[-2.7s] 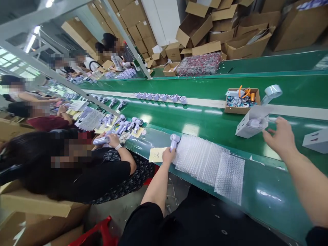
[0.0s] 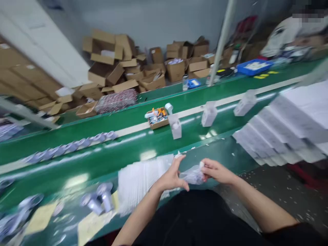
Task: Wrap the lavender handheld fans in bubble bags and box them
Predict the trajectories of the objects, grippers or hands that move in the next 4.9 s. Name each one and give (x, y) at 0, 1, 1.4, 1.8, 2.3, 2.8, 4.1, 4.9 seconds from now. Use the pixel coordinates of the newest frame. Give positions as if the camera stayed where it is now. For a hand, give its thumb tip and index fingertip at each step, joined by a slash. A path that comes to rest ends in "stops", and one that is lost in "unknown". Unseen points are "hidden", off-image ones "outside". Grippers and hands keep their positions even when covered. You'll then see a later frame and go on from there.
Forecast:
lavender handheld fan: (194, 176) (191, 151) (192, 150) (192, 160) (158, 136) hidden hidden hidden
clear bubble bag: (192, 176) (188, 150) (189, 148) (191, 159) (165, 134) (160, 130) stops
small white product box: hidden (194, 152) (190, 155) (191, 157) (163, 134) (160, 130) stops
lavender handheld fan: (106, 195) (106, 195) (106, 195) (106, 195) (98, 194) hidden (197, 184) (196, 184)
clear bubble bag: hidden hidden hidden hidden (170, 173) (170, 173) (176, 159) (193, 179)
left hand: (193, 185)/(191, 161) (177, 148)/(176, 149) (194, 155)/(189, 151) (197, 171)/(197, 159) (116, 190)/(120, 189) unknown
right hand: (200, 169)/(201, 171) (204, 156)/(201, 153) (192, 165)/(190, 158) (195, 167)/(196, 158) (160, 142)/(160, 133) (152, 154)/(154, 151) (190, 178)/(190, 174) (196, 177)/(200, 179)

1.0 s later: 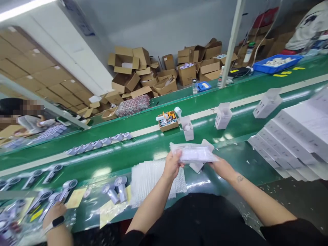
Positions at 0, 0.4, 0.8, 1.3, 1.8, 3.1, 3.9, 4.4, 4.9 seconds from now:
lavender handheld fan: (194, 154) (196, 153) (196, 163) (165, 139) hidden hidden hidden hidden hidden
clear bubble bag: (194, 154) (195, 152) (197, 163) (174, 137) (187, 128) stops
small white product box: (202, 156) (198, 159) (199, 162) (172, 137) (187, 129) stops
lavender handheld fan: (121, 187) (121, 187) (121, 187) (113, 187) hidden (201, 188) (201, 188) (205, 172) (193, 163)
clear bubble bag: hidden hidden hidden (176, 176) (176, 176) (182, 162) (198, 183) (205, 170) (192, 163)
left hand: (180, 151)/(180, 151) (198, 158)/(194, 154) (201, 175)/(202, 163) (127, 186)/(130, 185) unknown
right hand: (210, 161)/(207, 157) (196, 169)/(195, 161) (200, 171)/(201, 162) (167, 144)/(167, 136) (159, 155)/(161, 153) (194, 182)/(195, 177) (200, 181)/(205, 184) (214, 165)/(216, 166) (282, 150)/(284, 146)

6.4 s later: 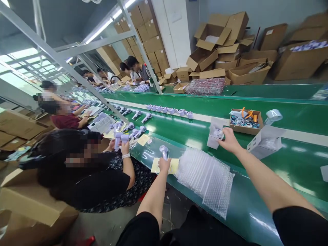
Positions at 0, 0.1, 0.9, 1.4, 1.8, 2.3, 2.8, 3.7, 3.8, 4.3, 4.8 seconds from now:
lavender handheld fan: (165, 153) (164, 153) (255, 186) (277, 231) (286, 237) outside (287, 240) outside outside outside (280, 206)
clear bubble bag: (219, 191) (219, 191) (220, 188) (239, 179) (253, 174) (268, 176) (264, 202) outside outside (317, 204) (275, 203)
small white product box: hidden hidden hidden hidden hidden hidden hidden hidden hidden (317, 220) (277, 220)
left hand: (170, 158)/(166, 158) (170, 160)/(166, 159) (211, 202)/(210, 203) (246, 196)/(246, 197) (263, 200)/(265, 203) (277, 221)/(280, 220) (278, 215)/(276, 216) outside outside outside (316, 210)/(292, 200)
right hand: (218, 141)/(219, 134) (213, 136)/(213, 130) (255, 181)/(254, 178) (274, 221)/(265, 209) (284, 224)/(282, 214) (298, 230)/(295, 220) (297, 231)/(303, 240) unknown

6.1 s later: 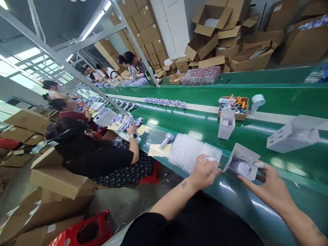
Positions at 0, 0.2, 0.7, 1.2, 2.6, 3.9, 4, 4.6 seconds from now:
lavender handheld fan: (242, 167) (214, 135) (200, 118) (200, 118) (200, 118) (200, 118) (200, 118) hidden
clear bubble bag: (240, 166) (214, 134) (201, 117) stops
small white product box: (241, 165) (211, 133) (203, 120) stops
lavender handheld fan: (167, 141) (166, 139) (165, 138) (226, 160) (245, 201) (298, 201) (289, 190) (260, 173)
clear bubble bag: hidden (208, 164) (208, 164) (208, 161) (241, 159) (295, 198) (287, 188) (257, 171)
left hand: (220, 170)/(221, 166) (167, 143)/(167, 142) (164, 140)/(163, 144) (201, 178)/(202, 175) (226, 179)/(229, 179) (295, 183)/(283, 178) (288, 174)/(278, 169) (255, 170)/(256, 164)
right hand: (241, 177)/(251, 162) (205, 138)/(212, 127) (191, 122)/(197, 115) (226, 156)/(225, 156) (245, 188)/(251, 189) outside outside (262, 190)/(267, 181)

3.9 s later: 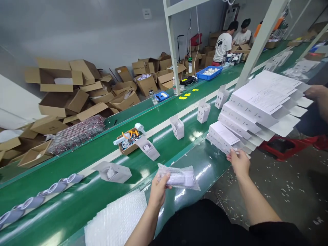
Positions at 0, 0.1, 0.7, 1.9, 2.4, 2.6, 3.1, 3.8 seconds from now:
lavender handheld fan: (178, 178) (172, 178) (154, 190) (162, 189) (158, 190) (129, 207) (72, 200) hidden
clear bubble bag: (177, 178) (172, 177) (159, 183) (168, 180) (167, 178) (147, 187) (92, 186) (108, 179)
small white product box: (227, 137) (226, 143) (167, 176) (170, 175) (169, 174) (147, 185) (95, 189) (112, 180)
clear bubble bag: hidden hidden hidden hidden (124, 233) (124, 233) (139, 227) (134, 215)
left hand: (168, 174)/(167, 173) (162, 172)/(161, 172) (154, 187)/(152, 182) (171, 189)/(167, 184) (172, 197)/(166, 188) (136, 241)/(137, 235) outside/(144, 242) (137, 235)/(137, 229)
right hand: (229, 149)/(232, 149) (224, 153)/(225, 152) (172, 189)/(170, 180) (173, 189)/(171, 178) (169, 190)/(168, 177) (148, 200)/(143, 186) (93, 195)/(88, 186) (137, 206)/(139, 207)

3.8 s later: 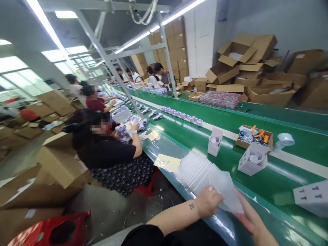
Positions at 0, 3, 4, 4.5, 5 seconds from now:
clear bubble bag: (226, 191) (235, 245) (250, 243) (246, 232) (255, 244)
left hand: (218, 202)/(220, 200) (227, 243)/(228, 242) unknown
right hand: (234, 192)/(229, 191) outside outside (246, 242)/(246, 236) outside

